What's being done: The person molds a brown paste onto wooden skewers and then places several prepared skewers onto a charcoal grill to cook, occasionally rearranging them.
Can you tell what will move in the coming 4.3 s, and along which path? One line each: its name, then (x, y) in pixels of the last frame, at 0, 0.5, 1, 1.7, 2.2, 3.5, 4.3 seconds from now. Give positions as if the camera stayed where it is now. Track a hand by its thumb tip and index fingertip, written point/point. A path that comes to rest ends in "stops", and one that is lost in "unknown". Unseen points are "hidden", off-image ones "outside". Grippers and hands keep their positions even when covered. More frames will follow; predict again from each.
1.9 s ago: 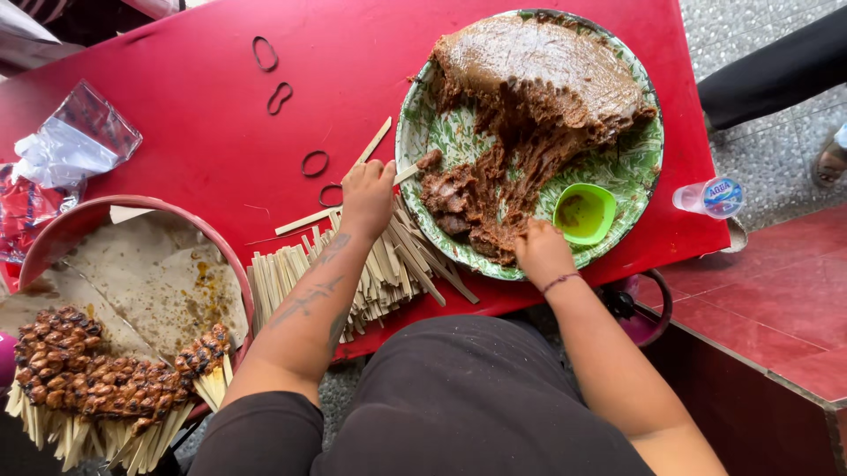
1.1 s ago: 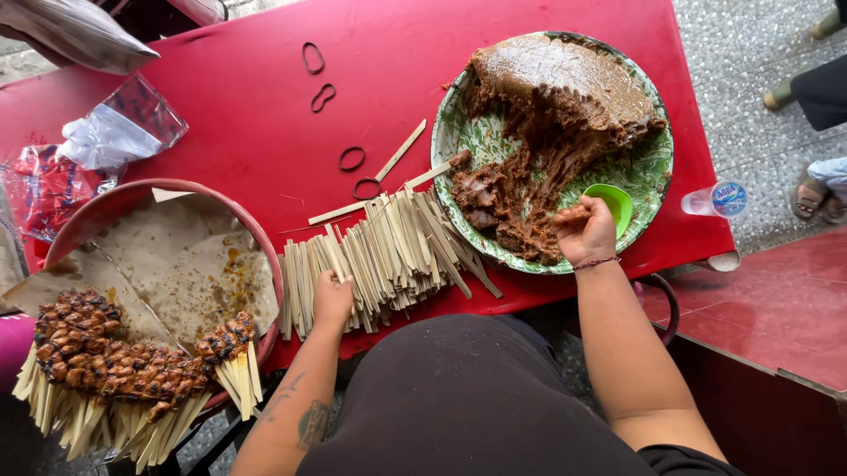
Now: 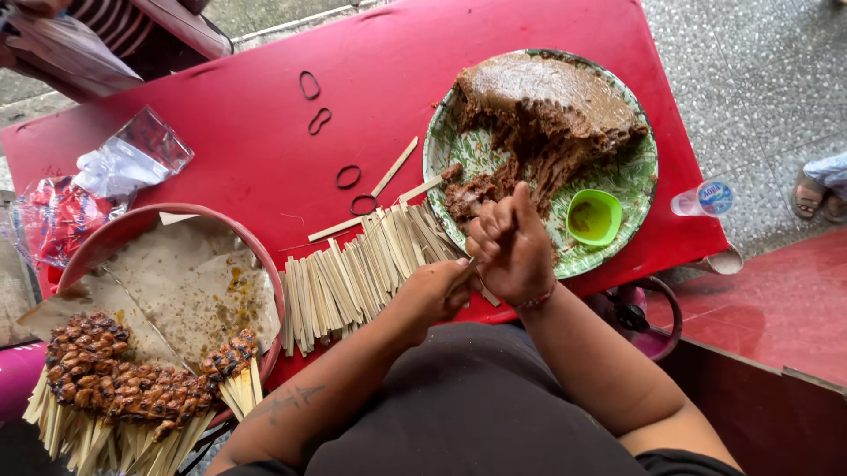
flat wooden skewer with brown paste: (474, 262) (493, 254) (486, 203) (428, 180) stops
flat wooden skewer with brown paste: hidden hidden hidden hidden (346, 270) (365, 341) (440, 270)
left hand: (483, 294)/(474, 300) (487, 263)/(496, 287) (481, 224)/(484, 226) (384, 215)/(380, 206) (359, 288)/(342, 278) (376, 352)/(387, 378) (431, 284)/(436, 308)
right hand: (527, 190)/(508, 237) (576, 188)/(538, 230) (563, 195)/(562, 200) (484, 207)/(484, 196) (507, 192)/(497, 198) (388, 261)/(371, 308) (482, 216)/(461, 239)

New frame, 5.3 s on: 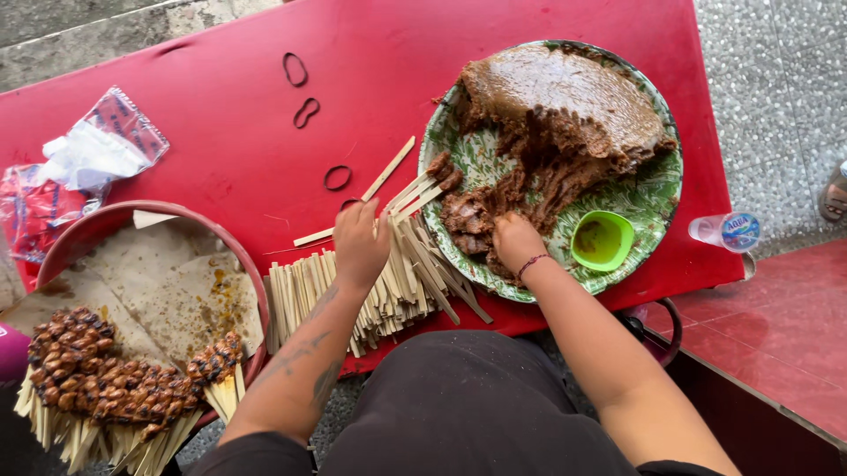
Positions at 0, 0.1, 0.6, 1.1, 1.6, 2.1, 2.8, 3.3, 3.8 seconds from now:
flat wooden skewer with brown paste: hidden hidden hidden (288, 298) (312, 403) (354, 377) (576, 290) (563, 309) hidden
left hand: (386, 223)/(380, 207) (357, 252)/(350, 240) (327, 313)/(318, 298) (292, 327)/(307, 304) (325, 401)/(343, 424) (355, 373)/(370, 399) (414, 224)/(403, 188) (434, 228)/(432, 216) (378, 407)/(393, 382)
right hand: (493, 239)/(495, 225) (498, 240)/(496, 233) (534, 216)/(528, 227) (486, 262)/(478, 263) (331, 327)/(316, 384) (402, 319)/(371, 368) (669, 252)/(622, 244) (653, 277)/(604, 250) (443, 313)/(383, 306)

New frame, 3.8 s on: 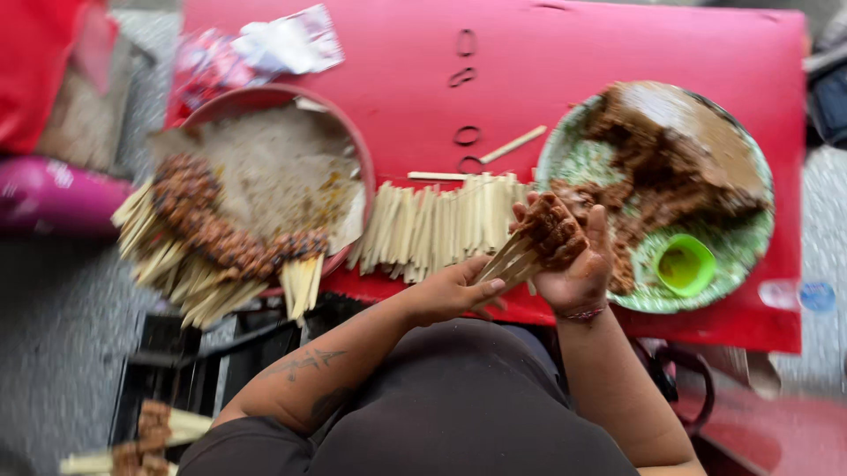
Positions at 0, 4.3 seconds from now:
left hand: (505, 289)/(513, 284) outside

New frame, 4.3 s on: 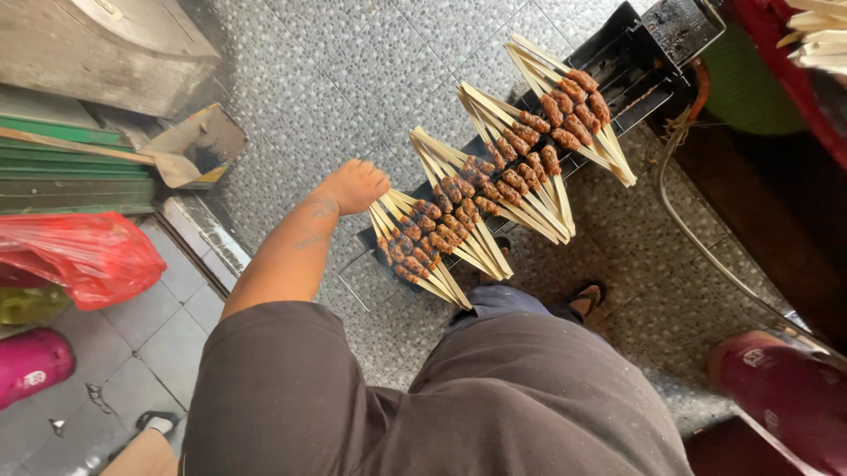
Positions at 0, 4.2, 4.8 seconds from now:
bunch of grilled skewers: (426, 271) (433, 277) (471, 269)
left hand: (383, 193)/(385, 190) (476, 297)/(459, 301) (484, 302)/(479, 299)

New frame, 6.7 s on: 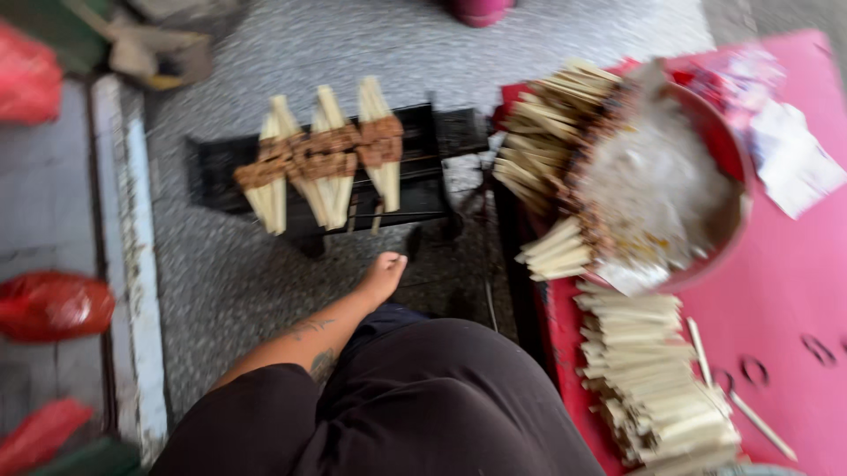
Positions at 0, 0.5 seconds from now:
left hand: (408, 262)/(401, 263) (295, 223)/(302, 224)

